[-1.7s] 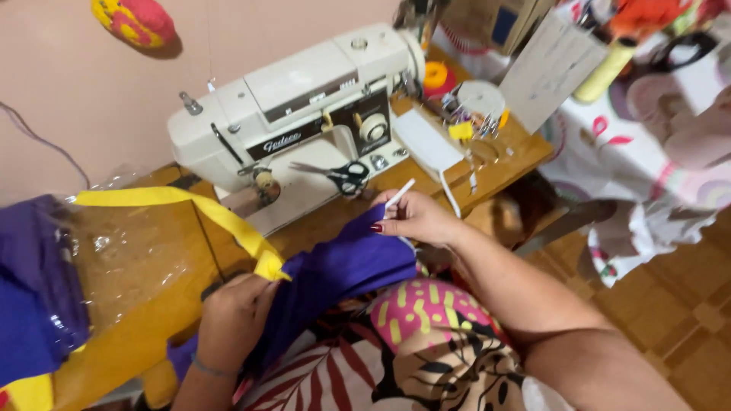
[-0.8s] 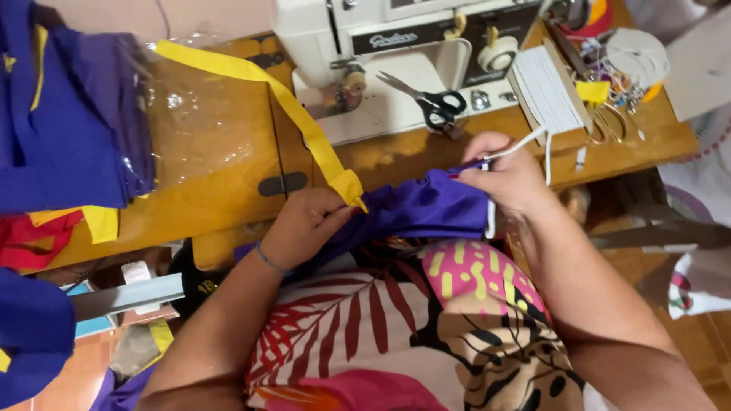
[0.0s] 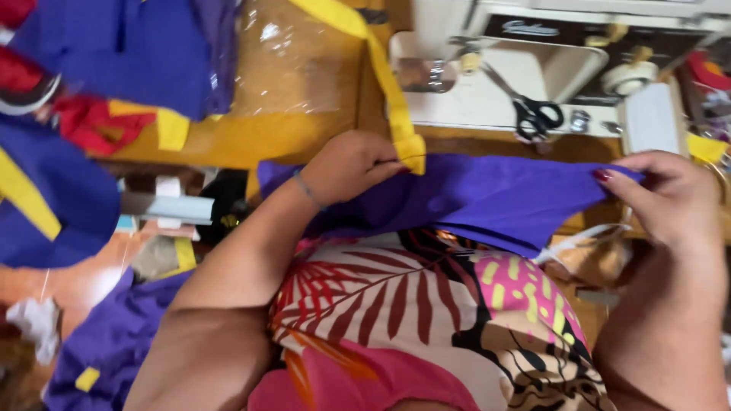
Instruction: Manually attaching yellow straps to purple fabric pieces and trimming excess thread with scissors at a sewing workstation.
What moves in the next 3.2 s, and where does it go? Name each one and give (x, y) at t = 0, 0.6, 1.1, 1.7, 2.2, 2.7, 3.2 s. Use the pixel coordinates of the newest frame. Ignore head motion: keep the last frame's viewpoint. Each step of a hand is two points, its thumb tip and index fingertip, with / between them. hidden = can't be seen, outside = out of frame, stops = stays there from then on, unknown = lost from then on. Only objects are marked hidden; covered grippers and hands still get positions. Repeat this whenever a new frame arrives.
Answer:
purple fabric piece with yellow strap: (451, 196) (443, 210) (444, 195) (442, 207) (444, 194) (436, 190) (453, 186)
left hand: (406, 167)/(403, 167) (457, 179)/(444, 171) (423, 161)/(403, 158) (434, 173)/(412, 170) (395, 153)/(367, 157) (399, 146)/(387, 142) (356, 123)/(352, 124)
right hand: (602, 172)/(612, 167) (475, 178)/(477, 175) (501, 176)/(502, 162) (473, 178)/(475, 164) (559, 177)/(547, 163) (537, 149)/(545, 124) (478, 154)/(477, 150)

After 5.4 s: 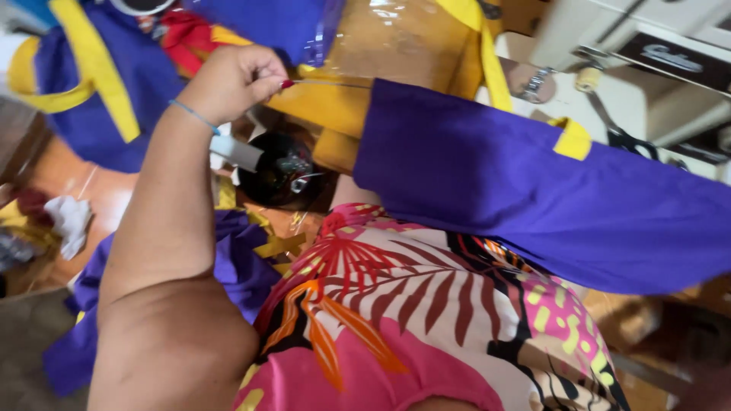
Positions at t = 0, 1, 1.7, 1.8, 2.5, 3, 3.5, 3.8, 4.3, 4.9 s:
purple fabric piece with yellow strap: hidden hidden (538, 201) (547, 206) (532, 193) (526, 204) (577, 206) stops
black-handled scissors: (614, 131) (614, 131) (614, 131) (614, 131) (609, 115) (640, 132) (495, 182) (492, 174) (491, 171) (488, 169)
white elastic strip: hidden (334, 103) (409, 115) (412, 117) (462, 79) (459, 117) (488, 115) (488, 120) (477, 129) (484, 134)
long thin metal threading needle: (326, 82) (281, 99) (422, 93) (443, 92) (455, 126) (452, 133) (455, 144) hidden hidden hidden
left hand: (282, 82)/(280, 85) (233, 109)/(231, 119) (365, 165)/(372, 150) (394, 157)/(405, 143) (449, 141)/(474, 115) (447, 145)/(473, 121) (455, 152)/(479, 128) (453, 155)/(480, 131) (450, 148)/(475, 129) (461, 155)/(475, 154)

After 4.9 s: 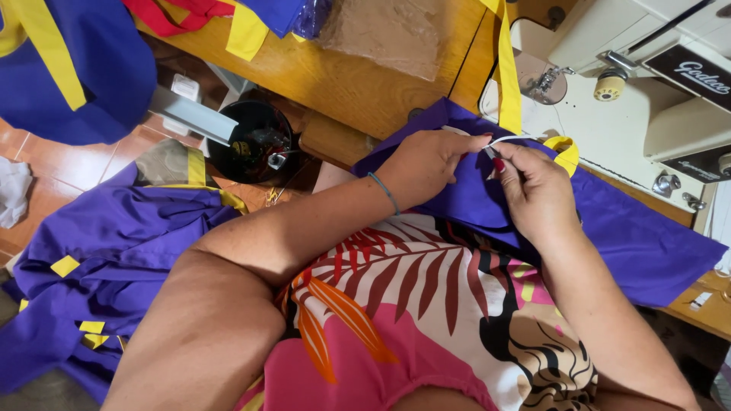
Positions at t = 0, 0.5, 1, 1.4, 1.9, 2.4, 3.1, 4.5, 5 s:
purple fabric piece with yellow strap: (588, 223) (591, 224) (591, 222) (592, 223) (591, 226) (590, 224) (522, 219) (548, 210) (557, 215)
black-handled scissors: (499, 174) (498, 172) hidden hidden hidden (509, 172) (525, 185) outside (718, 343)
white elastic strip: (505, 139) (504, 138) (504, 138) (505, 138) (503, 149) (500, 138) (502, 143) (470, 119) (475, 126)
left hand: (469, 154)/(484, 155) (467, 160)/(483, 152) (463, 149)/(486, 138) (467, 147)/(481, 142) (467, 153)/(483, 143) (464, 149)/(478, 146) (467, 165)/(479, 163) (446, 120)/(444, 128) (452, 127)/(455, 129)
right hand: (498, 161)/(490, 147) (499, 164)/(491, 151) (497, 164)/(491, 154) (495, 162)/(489, 154) (486, 165)/(482, 161) (488, 162)/(492, 149) (505, 152)/(508, 149) outside outside

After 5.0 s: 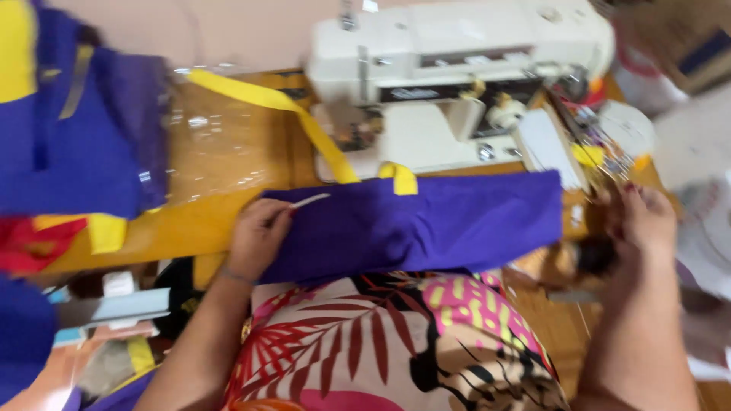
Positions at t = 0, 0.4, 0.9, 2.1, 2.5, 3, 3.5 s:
purple fabric piece with yellow strap: (411, 226) (409, 234) (388, 252) (431, 228) (429, 229) (425, 230) (423, 234)
black-handled scissors: (600, 245) (600, 234) hidden (372, 244) (371, 250) (372, 249) (363, 238)
white elastic strip: (308, 201) (319, 196) (318, 189) (331, 184) (325, 183) (326, 182) (318, 178)
left hand: (291, 211)/(295, 212) (298, 205)/(303, 199) (316, 196)/(312, 169) (325, 203)/(328, 185) (321, 204)/(327, 185) (322, 208)/(328, 188) (320, 209)/(319, 194)
right hand: (631, 184)/(630, 193) (622, 169)/(609, 166) (364, 208)/(354, 204) (341, 204)/(335, 203) stops

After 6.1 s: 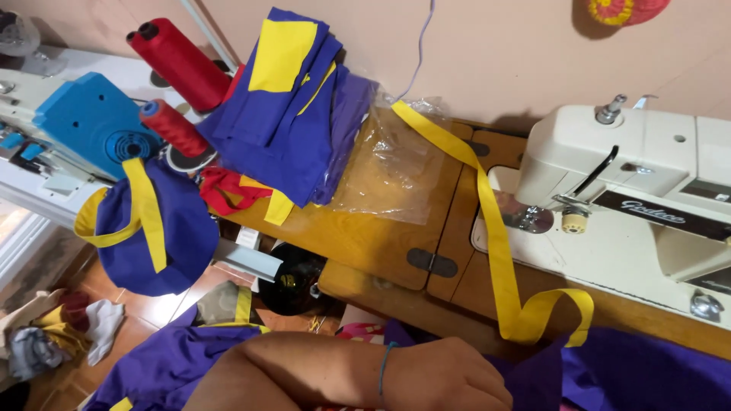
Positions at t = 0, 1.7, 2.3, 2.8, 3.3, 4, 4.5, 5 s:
purple fabric piece with yellow strap: (594, 371) (591, 365) (581, 357) (516, 367) (545, 380) (521, 348) (506, 350) (495, 353)
black-handled scissors: hidden hidden hidden (578, 374) (572, 347) (548, 353) (534, 336) (542, 353)
white elastic strip: hidden hidden hidden (528, 285) (526, 286) (529, 268) (515, 272) (520, 257)
left hand: outside outside outside (480, 305)/(486, 297) (518, 278)/(524, 271) (514, 264)/(512, 254) (503, 258)/(512, 249) (498, 269)/(510, 261)

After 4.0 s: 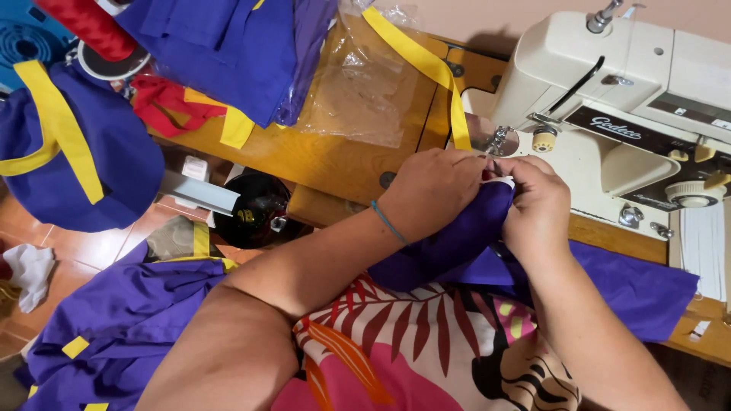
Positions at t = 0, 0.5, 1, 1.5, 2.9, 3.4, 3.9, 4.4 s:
purple fabric piece with yellow strap: (485, 251) (473, 254) (464, 256) (459, 256) (449, 258) (444, 262) (475, 264) (495, 256)
black-handled scissors: (508, 253) (499, 240) (504, 253) (499, 247) (483, 250) (475, 254) (499, 179) (639, 264)
white elastic strip: (499, 179) (486, 183) (493, 168) (483, 178) (466, 180) (450, 185) (450, 172) hidden
left hand: (485, 175)/(484, 166) (476, 170)/(485, 161) (471, 180)/(485, 171) (468, 185)/(471, 172) (460, 171)/(469, 168) (458, 166)/(464, 177) (456, 191)/(454, 193) (364, 132)/(371, 127)
right hand: (487, 174)/(488, 168) (491, 179)/(492, 175) (495, 187)/(490, 183) (484, 188)/(479, 180) (479, 188)/(475, 183) (473, 188)/(467, 182) (484, 174)/(483, 164) (539, 212)/(530, 191)

